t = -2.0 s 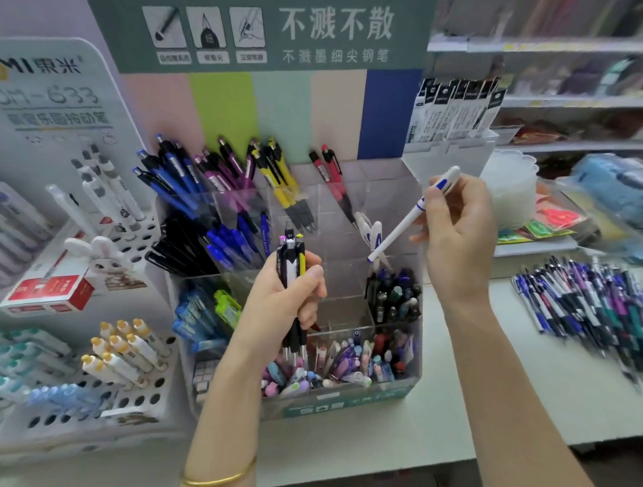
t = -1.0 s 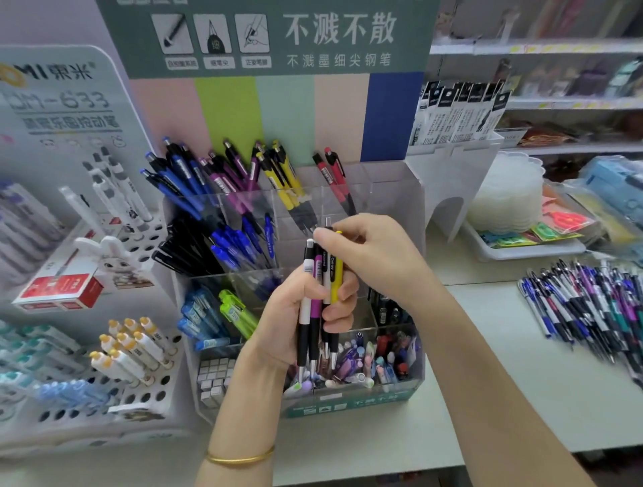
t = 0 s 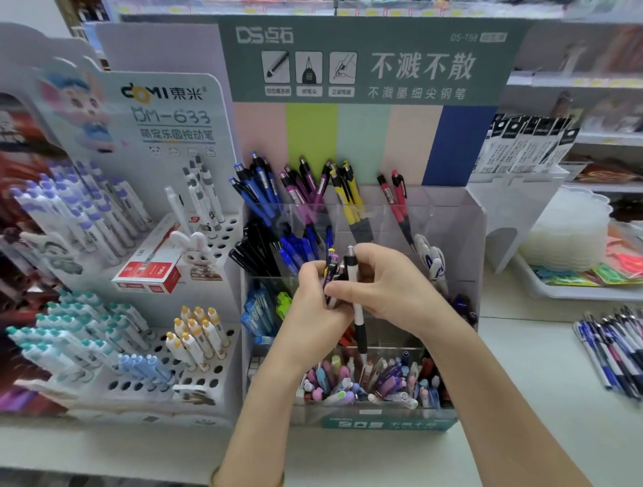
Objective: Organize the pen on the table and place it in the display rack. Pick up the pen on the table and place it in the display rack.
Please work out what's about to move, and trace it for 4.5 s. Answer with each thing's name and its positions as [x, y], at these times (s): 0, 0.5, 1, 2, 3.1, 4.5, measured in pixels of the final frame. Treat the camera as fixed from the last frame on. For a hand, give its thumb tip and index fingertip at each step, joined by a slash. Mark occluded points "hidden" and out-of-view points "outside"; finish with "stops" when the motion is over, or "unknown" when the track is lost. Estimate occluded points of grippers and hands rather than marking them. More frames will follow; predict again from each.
white pen with black grip: [357, 306] [364, 302] [389, 263] [436, 190] stops
white pen with black grip: [336, 289] [344, 290] [383, 244] [428, 189] stops
yellow pen with black grip: [328, 276] [332, 280] [341, 269] [369, 258] [336, 208] [345, 201]
purple pen with black grip: [330, 281] [330, 290] [340, 278] [361, 263] [343, 224] [315, 188]
left hand: [349, 298]/[340, 266] [362, 286]/[342, 268] [369, 270]/[361, 265] [391, 246]/[388, 225] [329, 228]/[330, 190] [310, 224]/[311, 193]
right hand: [324, 285]/[337, 279] [343, 276]/[344, 280] [381, 232]/[386, 241] [402, 200]/[398, 204] [341, 205]/[322, 176] [328, 177]/[350, 157]

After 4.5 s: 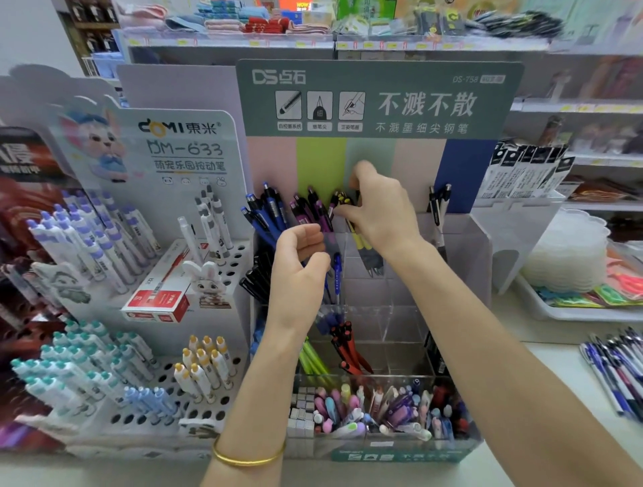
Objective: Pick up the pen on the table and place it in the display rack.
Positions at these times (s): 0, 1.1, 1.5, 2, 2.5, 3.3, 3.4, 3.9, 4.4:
bundle of assorted pens: [608, 377] [608, 377] [608, 377] [609, 380] [603, 378] [594, 379] [596, 379] [591, 378] [583, 361]
left hand: [322, 253]/[323, 224] outside outside/[605, 372] [629, 367]/[582, 343] [630, 365]/[579, 340] [614, 371]/[578, 350] [617, 371]/[585, 353] [622, 372]/[594, 359] [616, 351]/[585, 341]
right hand: [337, 206]/[358, 187] outside outside outside outside outside outside outside outside

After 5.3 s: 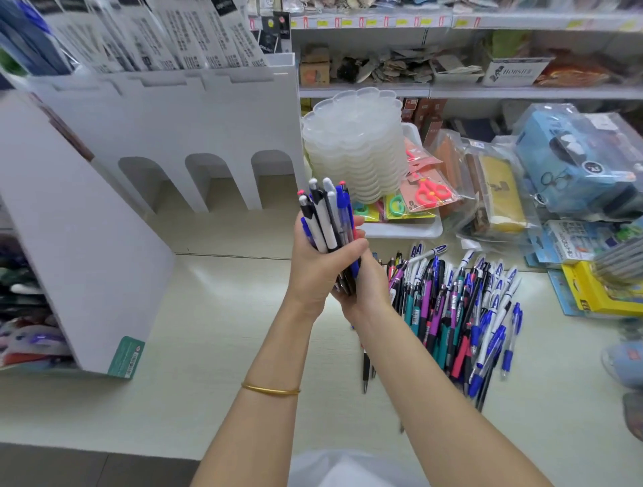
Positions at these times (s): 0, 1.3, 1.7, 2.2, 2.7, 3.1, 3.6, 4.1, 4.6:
bundle of assorted pens: [334, 236] [292, 289] [296, 284] [328, 285] [318, 297] [316, 300] [312, 303] [325, 305] [335, 308]
light blue pen: [370, 275] [370, 275] [370, 275] [370, 275] [370, 275] [370, 275] [366, 259] [359, 270] [371, 285]
left hand: [363, 246]/[338, 213] [314, 303]/[298, 278] [314, 300]/[303, 278] [342, 289]/[333, 275] [337, 298]/[323, 291] [335, 306]/[327, 298] [334, 309]/[324, 302] [341, 314]/[332, 300] [355, 313]/[341, 298]
right hand: [347, 240]/[332, 237] [306, 296]/[292, 275] [311, 291]/[295, 282] [396, 270]/[389, 258] [372, 292]/[364, 281] [364, 300]/[364, 284] [379, 279]/[371, 269] [366, 270]/[370, 261] [370, 274]/[370, 266]

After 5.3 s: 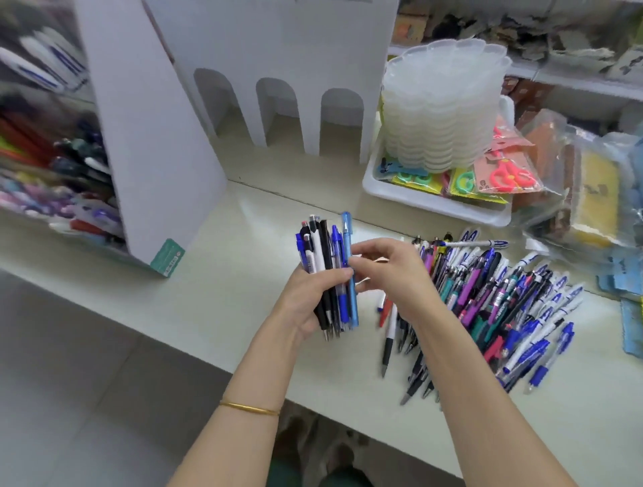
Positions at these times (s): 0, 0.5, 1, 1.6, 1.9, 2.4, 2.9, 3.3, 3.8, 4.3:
bundle of assorted pens: [323, 274] [125, 278] outside outside outside outside outside outside outside outside
light blue pen: [350, 269] [86, 283] outside outside hidden hidden hidden hidden hidden hidden
pair of white pens with black grips: [316, 266] outside outside outside outside outside outside outside outside outside
left hand: [350, 275]/[354, 259] [157, 273]/[153, 250] outside outside outside outside outside/[2, 17] outside outside outside
right hand: [351, 261]/[349, 253] [126, 257]/[87, 256] outside outside outside outside outside outside outside outside

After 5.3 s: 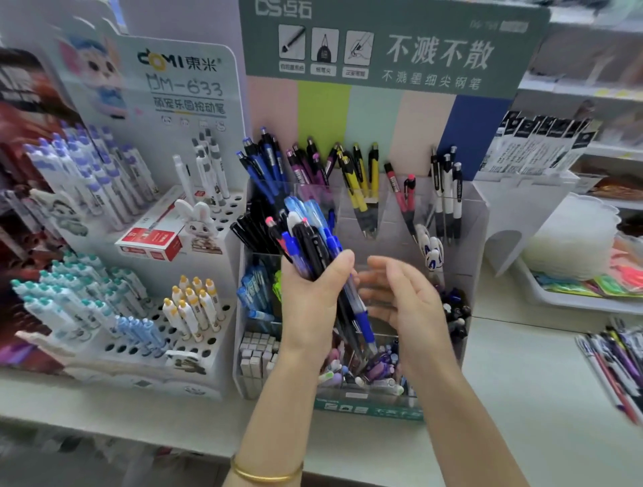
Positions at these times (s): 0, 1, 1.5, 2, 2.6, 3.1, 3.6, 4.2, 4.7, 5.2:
bundle of assorted pens: [323, 271] [347, 233] [347, 259] [338, 256] [341, 242] [355, 241] [372, 257] [376, 276] [379, 277] [362, 263]
white pen with blue clip: hidden hidden [372, 260] [381, 248] [394, 182] [405, 160] [452, 202] [500, 203] [432, 248] [432, 248]
white pen with blue clip: [299, 236] [345, 212] [331, 233] [340, 229] [349, 225] [368, 197] [415, 193] [494, 207] [424, 246] [424, 246]
left hand: [350, 252]/[334, 251] [385, 247]/[371, 248] [383, 277]/[390, 251] [381, 257]/[386, 239] [354, 255]/[347, 237] [370, 259]/[365, 239] [384, 281]/[377, 262] [404, 287]/[393, 282] [411, 288]/[397, 280] [381, 272]/[374, 254]
right hand: [388, 266]/[366, 260] [369, 251]/[350, 243] [365, 196]/[349, 198] [387, 181]/[384, 187] [359, 194]/[364, 199] [383, 161]/[390, 181] [429, 143]/[433, 160] [502, 167]/[519, 172] [441, 218]/[461, 210] [369, 237]/[366, 213]

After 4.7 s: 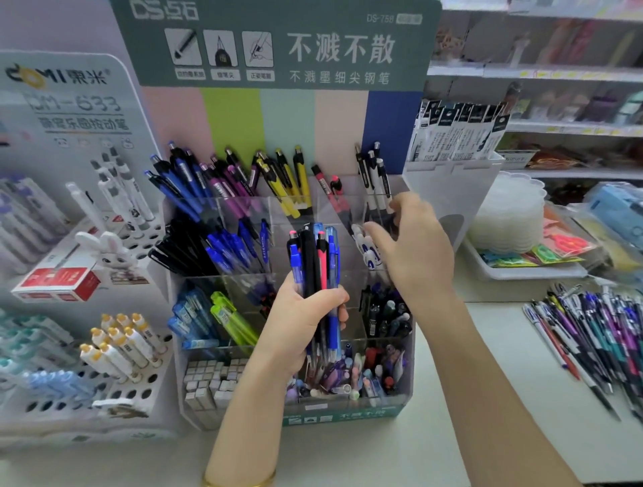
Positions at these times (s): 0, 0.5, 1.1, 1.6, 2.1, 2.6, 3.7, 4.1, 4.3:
bundle of assorted pens: [316, 286] [293, 276] [288, 291] [280, 300] [219, 322] [175, 355] [138, 326] [98, 311] [112, 305]
bunch of black pens: [309, 276] [300, 266] [294, 286] [284, 299] [229, 324] [184, 350] [209, 312] [217, 236] [212, 219]
left hand: [348, 293]/[337, 286] [317, 281]/[307, 264] [321, 299]/[316, 283] [315, 306]/[303, 292] [241, 294]/[255, 294] [170, 291]/[215, 307] [161, 285]/[159, 299] [100, 268]/[107, 286] [112, 267]/[123, 273]
right hand: [371, 217]/[391, 206] [294, 248]/[289, 223] [279, 242]/[282, 235] [263, 245]/[261, 239] [207, 252]/[208, 256] [162, 279]/[159, 286] [212, 242]/[204, 242] [250, 182]/[237, 179] [231, 163]/[226, 155]

